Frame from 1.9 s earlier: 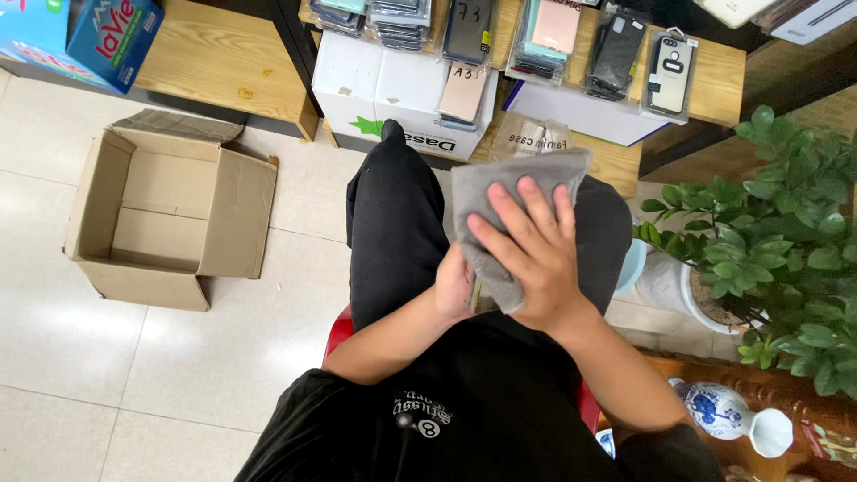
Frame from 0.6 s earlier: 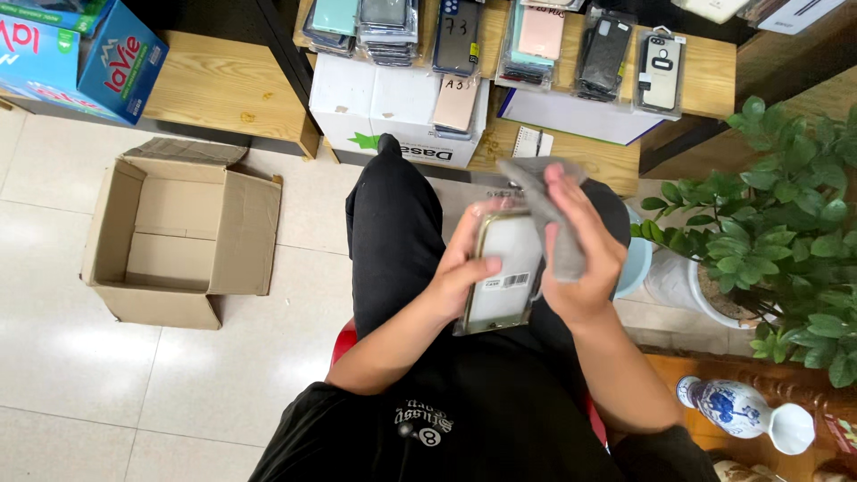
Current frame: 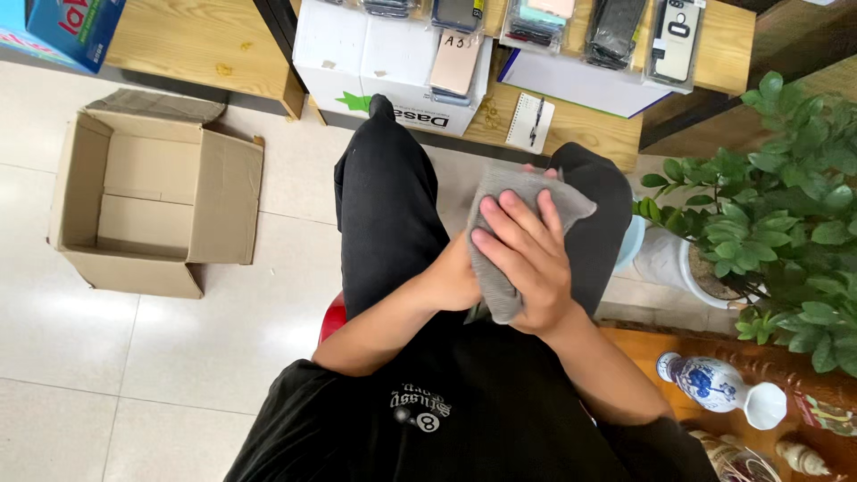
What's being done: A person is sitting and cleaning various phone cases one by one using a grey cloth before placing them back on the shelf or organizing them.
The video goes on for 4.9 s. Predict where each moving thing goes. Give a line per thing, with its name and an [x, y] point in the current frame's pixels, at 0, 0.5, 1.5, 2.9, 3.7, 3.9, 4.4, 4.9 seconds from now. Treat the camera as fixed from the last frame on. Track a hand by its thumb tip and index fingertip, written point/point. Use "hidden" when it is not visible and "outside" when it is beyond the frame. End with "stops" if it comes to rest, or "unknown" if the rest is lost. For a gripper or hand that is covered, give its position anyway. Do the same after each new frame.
grey cleaning cloth: [520, 228] [567, 229] [546, 232] [521, 280] [559, 224] [563, 222] [606, 201] [564, 202]
green gold-trimmed phone case in plastic bag: [504, 266] [508, 278] [489, 280] [446, 210] [506, 238] [508, 240] [543, 190] [531, 172]
left hand: [506, 235]/[512, 172] [509, 272]/[522, 195] [494, 271]/[520, 231] [427, 183]/[419, 120] [507, 228]/[505, 147] [509, 222]/[509, 146] [521, 214]/[505, 189] [532, 234]/[510, 165]
right hand: [488, 261]/[486, 229] [542, 230]/[542, 203] [500, 258]/[511, 209] [521, 278]/[516, 255] [539, 210]/[548, 193] [533, 202]/[542, 190] [604, 162]/[618, 160] [557, 199]/[569, 186]

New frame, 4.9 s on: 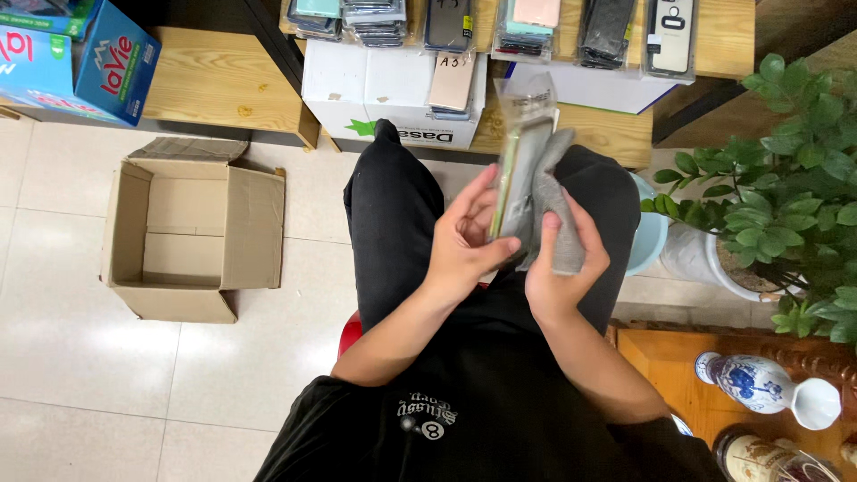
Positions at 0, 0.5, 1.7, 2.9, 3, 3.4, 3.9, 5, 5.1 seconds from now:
grey cleaning cloth: [554, 208] [546, 217] [634, 131] [574, 161] [545, 185] [560, 209] [501, 228] [545, 222] [573, 205]
green gold-trimmed phone case in plastic bag: [520, 181] [518, 175] [510, 167] [508, 212] [488, 219] [475, 226] hidden [470, 213] [468, 212]
left hand: [526, 240]/[499, 176] [510, 259]/[506, 189] [475, 206]/[476, 176] [453, 256]/[483, 163] [448, 255]/[474, 170] [465, 235]/[461, 162] [483, 274]/[491, 208] [437, 193]/[466, 158] [419, 190]/[483, 155]
right hand: [547, 205]/[559, 192] [545, 223]/[561, 203] [662, 135]/[668, 120] [560, 167]/[559, 135] [537, 196]/[537, 166] [582, 202]/[581, 189] [471, 262]/[458, 222] [563, 202]/[551, 193] [602, 192]/[599, 183]

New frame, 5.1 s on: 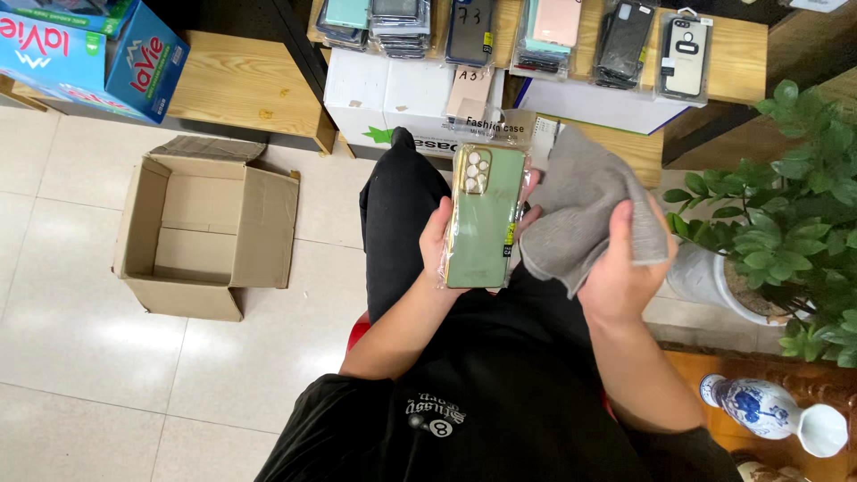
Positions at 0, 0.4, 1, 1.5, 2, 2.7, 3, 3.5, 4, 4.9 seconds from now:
grey cleaning cloth: [587, 212] [494, 192] [478, 279] [478, 327] [574, 252] [553, 240] [553, 238] [558, 233] [560, 226] [588, 203]
green gold-trimmed phone case in plastic bag: [483, 214] [476, 240] [476, 208] [464, 225] [499, 259] [504, 261] [502, 256] [502, 255] [504, 255] [489, 226]
left hand: [437, 191]/[500, 160] [450, 201]/[513, 186] [428, 196]/[519, 190] [415, 236]/[459, 153] [468, 286]/[494, 199] [479, 287]/[507, 208] [485, 284]/[511, 212] [474, 281]/[507, 209] [478, 280]/[509, 205] [461, 234]/[499, 176]
right hand: [616, 199]/[613, 191] [454, 236]/[441, 193] [464, 308]/[433, 292] [487, 353]/[457, 343] [584, 254]/[597, 230] [543, 228]/[542, 221] [541, 230]/[542, 222] [552, 229]/[546, 216] [546, 219]/[548, 210] [604, 178]/[616, 172]

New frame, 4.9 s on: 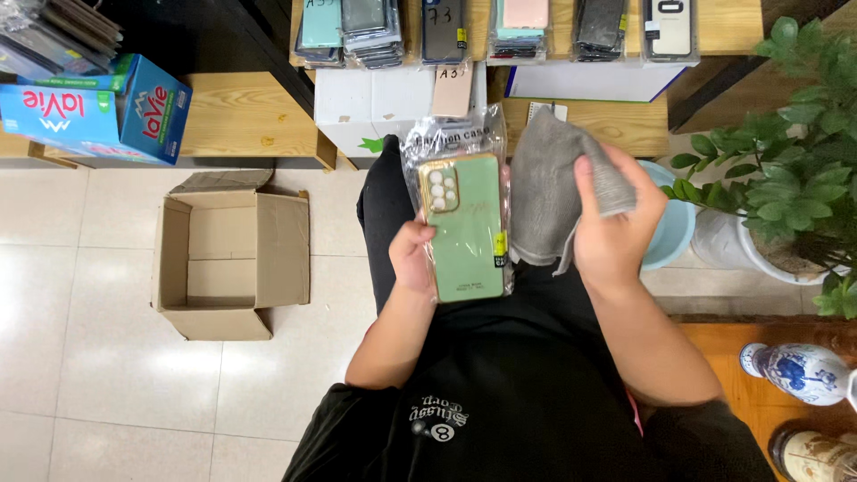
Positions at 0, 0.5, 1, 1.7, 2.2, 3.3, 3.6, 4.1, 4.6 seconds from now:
grey cleaning cloth: [562, 187] [508, 179] [469, 257] [555, 141] [530, 99] [525, 113] [504, 128] [496, 119] [497, 119]
green gold-trimmed phone case in plastic bag: [463, 224] [478, 201] [455, 154] [427, 132] [445, 111] [460, 85] [451, 93] stops
left hand: [440, 235]/[471, 173] [446, 179]/[483, 163] [425, 139]/[476, 120] [411, 113]/[399, 114] [435, 86]/[431, 87] [485, 107]/[431, 75] [493, 100]/[493, 103] [431, 96]/[425, 90] [337, 43]/[302, 24]
right hand: [574, 159]/[586, 152] [502, 198]/[502, 160] [457, 293]/[436, 282] [578, 100]/[584, 105] [554, 53]/[549, 72] [544, 80]/[549, 85] [532, 91]/[534, 88] [517, 105]/[515, 96] [510, 105]/[510, 97]

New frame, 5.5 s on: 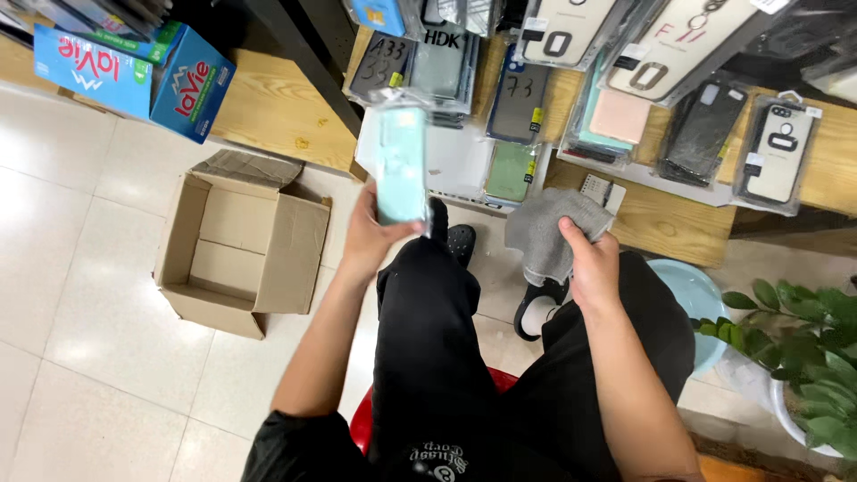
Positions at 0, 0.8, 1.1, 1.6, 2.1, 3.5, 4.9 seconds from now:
grey cleaning cloth: [552, 230] [658, 234] [645, 243] [599, 252] [601, 221] [652, 326] [580, 354]
mint A33 phone case in plastic bag: [402, 163] [623, 200] [611, 198] [536, 220] [550, 280] [536, 253] [538, 253]
left hand: [426, 222]/[388, 184] [593, 248]/[583, 220] [584, 243]/[571, 218] [533, 227]/[551, 162] [537, 258]/[556, 268] [510, 197]/[557, 164] [516, 207]/[560, 169]
right hand: [562, 215]/[564, 208] [643, 221]/[636, 202] [630, 233]/[639, 209] [587, 245]/[592, 242] [548, 280]/[559, 227] [694, 347]/[694, 333] [596, 351]/[604, 333]

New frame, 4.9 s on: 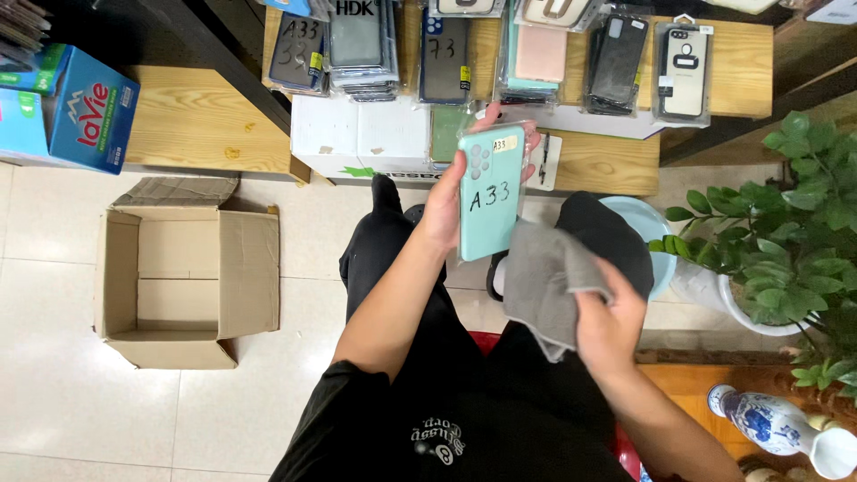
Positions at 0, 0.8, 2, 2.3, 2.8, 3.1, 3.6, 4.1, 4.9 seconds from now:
grey cleaning cloth: [549, 284] [569, 244] [550, 232] [516, 270] [500, 313] [522, 317] [523, 307] [535, 289] [599, 275]
mint A33 phone case in plastic bag: [490, 191] [544, 216] [537, 260] [520, 209] [486, 198] [477, 195] [521, 211] [509, 226] [546, 305]
left hand: [460, 150]/[495, 107] [503, 166]/[548, 171] [524, 230]/[542, 159] [509, 197]/[504, 138] [478, 172]/[475, 122] [455, 176]/[470, 125] [469, 190]/[547, 145] [471, 223]/[544, 180] [554, 288]/[591, 196]
right hand: [563, 276]/[567, 258] [581, 257]/[574, 232] [563, 257]/[541, 235] [524, 291]/[501, 272] [510, 333]/[484, 319] [543, 333]/[530, 315] [519, 343]/[487, 310] [544, 307]/[512, 278] [568, 337]/[548, 285]

